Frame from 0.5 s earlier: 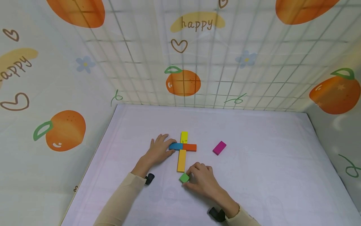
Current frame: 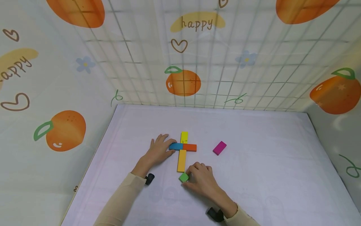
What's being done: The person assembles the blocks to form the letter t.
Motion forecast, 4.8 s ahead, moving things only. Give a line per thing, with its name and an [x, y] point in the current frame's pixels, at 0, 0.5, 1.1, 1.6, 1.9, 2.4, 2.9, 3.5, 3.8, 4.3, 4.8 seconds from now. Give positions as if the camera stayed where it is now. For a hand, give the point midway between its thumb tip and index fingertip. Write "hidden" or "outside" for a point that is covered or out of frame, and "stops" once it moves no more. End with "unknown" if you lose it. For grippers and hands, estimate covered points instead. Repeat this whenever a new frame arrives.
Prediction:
right hand: [184, 180] [184, 181] [184, 180] [183, 180] [187, 174] [203, 163] [216, 150] [218, 148] stops

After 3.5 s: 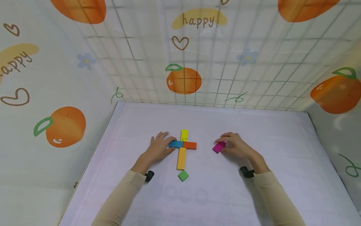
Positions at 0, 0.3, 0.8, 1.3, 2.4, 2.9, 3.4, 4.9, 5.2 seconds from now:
magenta rectangular block: [219, 147] [219, 147] [219, 147] [219, 146] [212, 155] [205, 164] [199, 172] [196, 180] [196, 180]
right hand: [218, 146] [218, 147] [218, 147] [218, 146] [210, 157] [203, 166] [198, 174] [194, 181] [194, 182]

